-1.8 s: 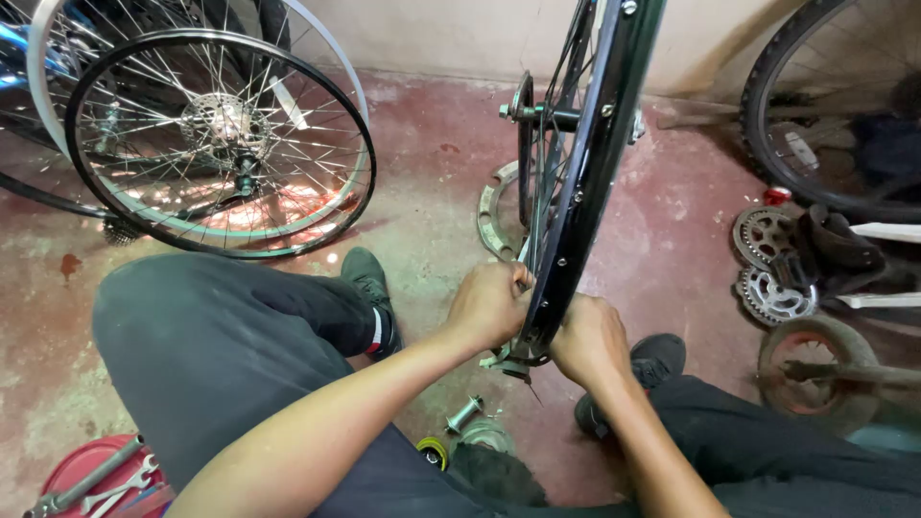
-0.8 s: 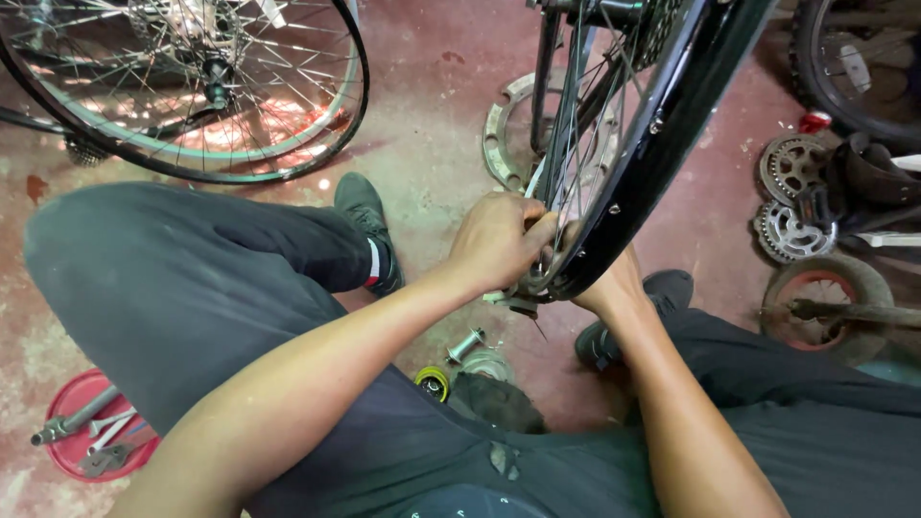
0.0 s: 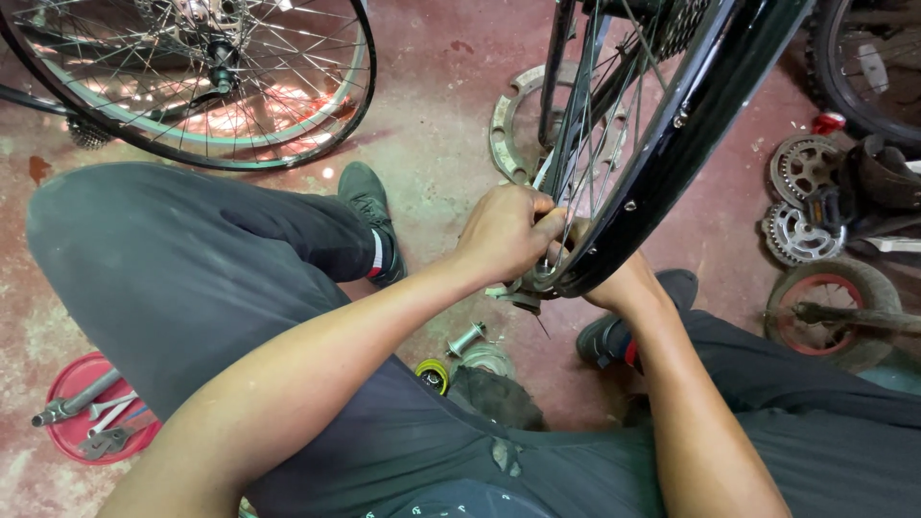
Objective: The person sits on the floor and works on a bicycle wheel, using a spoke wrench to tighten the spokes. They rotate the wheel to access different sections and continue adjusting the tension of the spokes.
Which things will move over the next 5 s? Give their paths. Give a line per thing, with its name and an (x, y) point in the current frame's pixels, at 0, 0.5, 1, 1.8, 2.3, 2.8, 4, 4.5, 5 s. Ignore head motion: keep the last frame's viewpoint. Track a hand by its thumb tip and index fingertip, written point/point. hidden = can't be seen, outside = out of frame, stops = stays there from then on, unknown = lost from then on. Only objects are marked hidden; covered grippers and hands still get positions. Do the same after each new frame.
left hand: (563, 219)/(547, 245) (561, 215)/(548, 240) (560, 218)/(546, 237) (561, 219)/(552, 230) (558, 214)/(553, 226) (561, 214)/(554, 235) (569, 230)/(561, 226) stops
right hand: (572, 257)/(570, 260) (573, 257)/(571, 259) (570, 260)/(568, 260) (565, 254)/(563, 251) (564, 262)/(561, 257) (565, 259)/(563, 254) (559, 254)/(560, 245) (565, 248)/(567, 239) (570, 247)/(574, 237)

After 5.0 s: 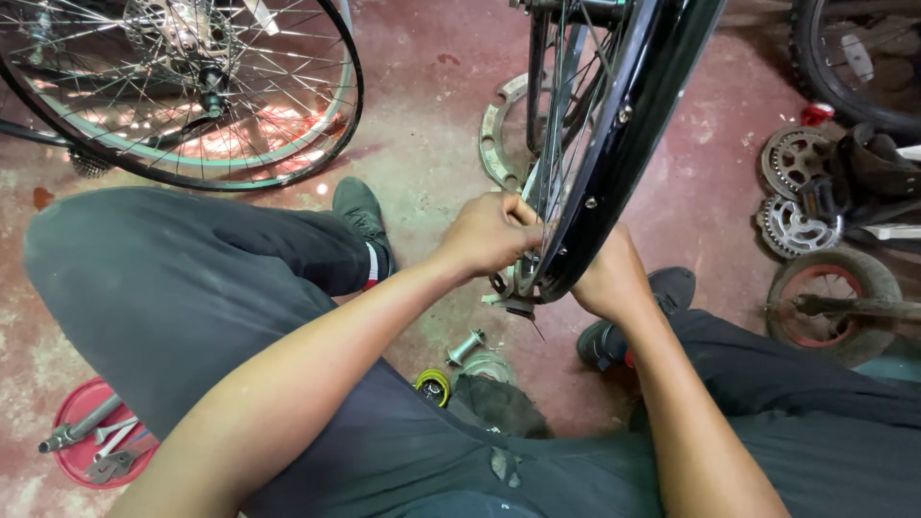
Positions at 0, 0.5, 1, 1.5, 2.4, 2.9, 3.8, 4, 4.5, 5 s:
black bicycle wheel with cassette: (606, 104) (602, 107) (626, 110) (635, 102) (624, 105) (621, 108) (614, 106) (606, 101) (634, 108) (639, 105)
small metal spoke wrench: hidden hidden hidden (555, 271) (561, 283) (561, 285) (598, 231) (606, 232) (601, 235) (591, 240)
left hand: (544, 241)/(536, 234) (550, 214)/(537, 203) (563, 216)/(550, 205) (559, 210)/(551, 204) (559, 205)/(552, 208) (551, 205)/(546, 209) (527, 145)/(534, 151) (542, 170)/(532, 143) (510, 232)/(509, 208) (503, 249)/(501, 244)
right hand: (554, 254)/(558, 244) (562, 261)/(566, 252) (549, 255)/(554, 244) (542, 248)/(548, 236) (556, 250)/(544, 243) (532, 246)/(542, 247) (606, 209)/(594, 208) (621, 224)/(597, 204) (603, 212)/(593, 207) (584, 217)/(578, 211)

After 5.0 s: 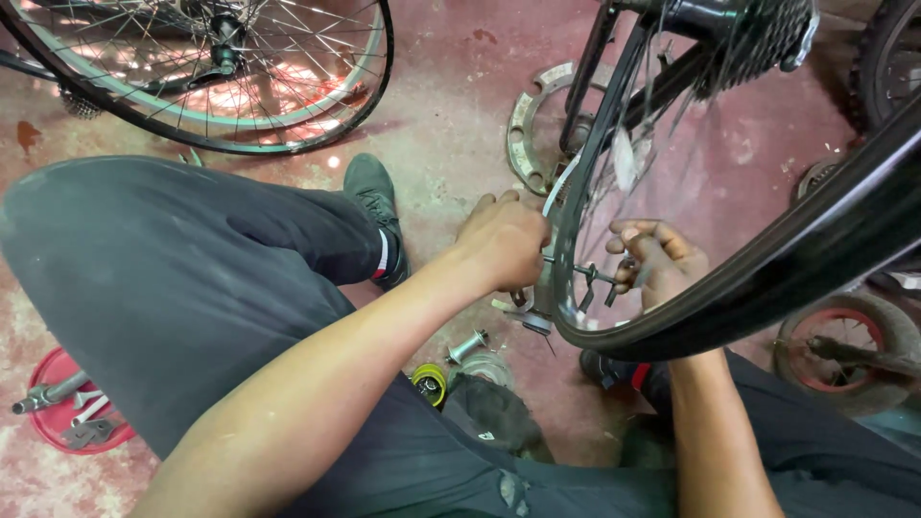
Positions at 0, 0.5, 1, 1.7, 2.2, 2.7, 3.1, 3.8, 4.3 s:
black bicycle wheel with cassette: (712, 122) (710, 116) (708, 115) (727, 110) (729, 99) (726, 97) (725, 101) (723, 103) (707, 109)
right hand: (629, 234)/(623, 227) (614, 238)/(607, 232) (607, 241)/(605, 233) (714, 270)/(724, 279) (644, 283)/(622, 267) (637, 291)/(614, 276) (636, 292)/(611, 272) (620, 289)/(612, 280) (636, 291)/(635, 283)

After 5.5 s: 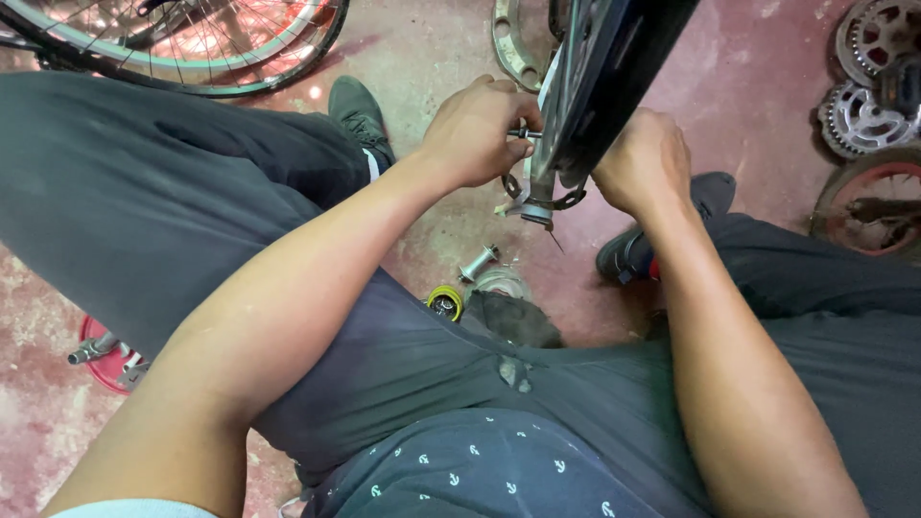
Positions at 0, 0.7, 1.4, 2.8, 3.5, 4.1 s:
black bicycle wheel with cassette: (597, 65) (581, 70) (570, 68) (577, 66) (600, 50) outside
right hand: (594, 140)/(612, 149) (572, 145)/(583, 140) (562, 152)/(576, 143) (582, 157)/(573, 149) (602, 152)/(603, 166) (602, 114)/(608, 23)

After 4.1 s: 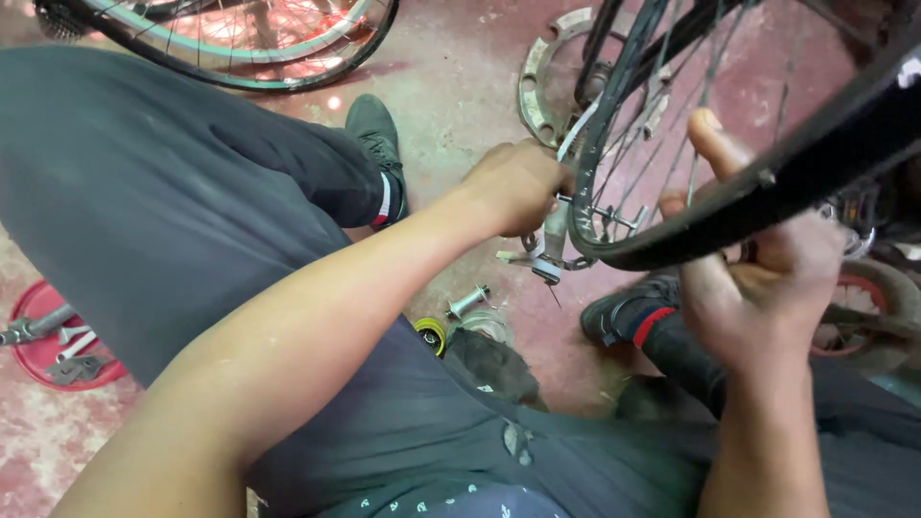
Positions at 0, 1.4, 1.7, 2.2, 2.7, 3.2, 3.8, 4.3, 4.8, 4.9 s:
black bicycle wheel with cassette: (727, 86) (713, 72) (716, 73) (730, 67) (727, 67) (724, 69) (721, 69) (719, 66) (708, 59) (706, 57)
small metal spoke wrench: hidden (682, 213) (679, 201) (673, 201) (670, 207) (666, 207) (662, 212) (657, 214) (664, 202) (667, 205)
left hand: (544, 202)/(561, 194) (536, 195)/(563, 193) (540, 200)/(547, 184) (531, 182)/(535, 176) (525, 185)/(532, 178) (529, 182)/(541, 169) (528, 185)/(540, 174) (534, 192)/(537, 171) (623, 85)/(614, 102) (622, 82)/(613, 108)
right hand: (678, 203)/(707, 127) (643, 207)/(645, 193) (647, 210)/(648, 188) (643, 206)/(646, 193) (633, 209)/(639, 195) (628, 211)/(636, 201) (627, 215)/(633, 206) (621, 214)/(624, 205) (641, 216)/(642, 183) (642, 216)/(645, 182)

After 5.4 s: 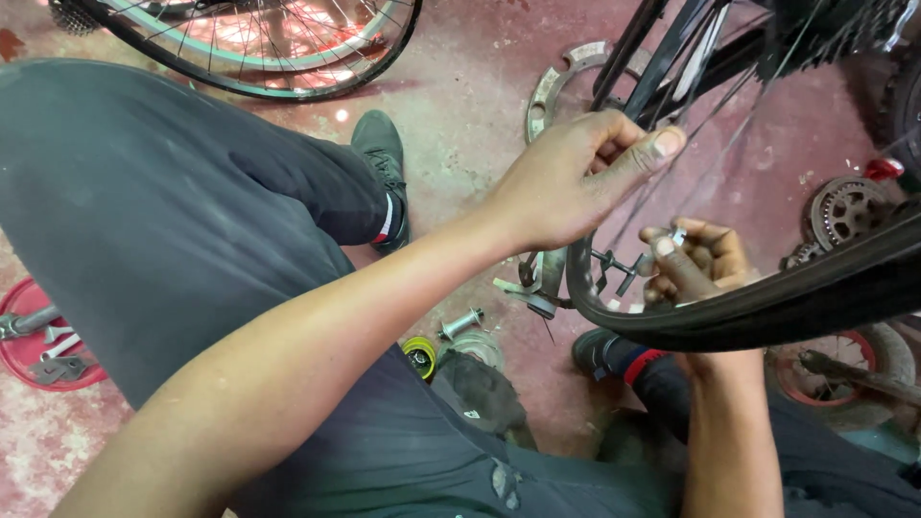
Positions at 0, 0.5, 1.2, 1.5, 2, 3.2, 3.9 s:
left hand: (663, 154)/(639, 177) (653, 145)/(625, 167) (637, 155)/(612, 190) (659, 157)/(636, 143) (658, 185)/(637, 150) (649, 143)/(612, 185) (655, 143)/(633, 152)
right hand: (666, 251)/(686, 224) (661, 251)/(679, 223) (658, 251)/(676, 224) (659, 247)/(673, 225) (658, 247)/(669, 224) stops

